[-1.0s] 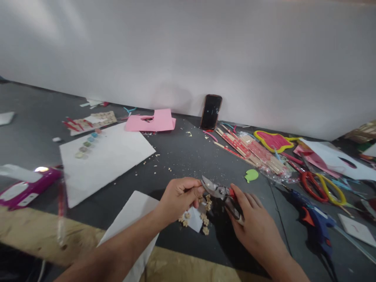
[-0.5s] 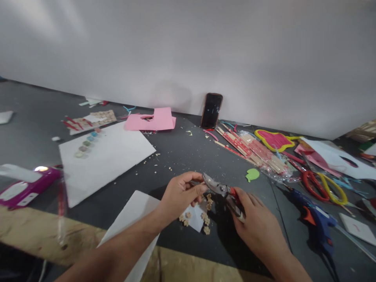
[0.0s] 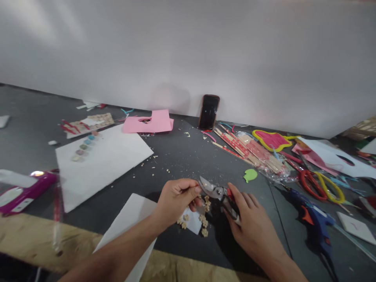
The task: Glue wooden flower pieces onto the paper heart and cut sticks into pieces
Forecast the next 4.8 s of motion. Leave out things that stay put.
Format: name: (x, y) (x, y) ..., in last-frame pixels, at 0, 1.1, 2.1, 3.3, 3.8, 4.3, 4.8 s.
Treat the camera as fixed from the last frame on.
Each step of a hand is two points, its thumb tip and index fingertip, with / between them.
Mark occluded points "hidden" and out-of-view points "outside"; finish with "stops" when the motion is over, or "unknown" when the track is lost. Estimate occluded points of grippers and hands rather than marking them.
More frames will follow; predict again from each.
right hand: (231, 208)/(228, 184) (232, 208)/(227, 184) (232, 209)/(227, 184) (235, 212)/(227, 185) (236, 216)/(226, 192) (233, 210)/(227, 184) (237, 217)/(227, 193)

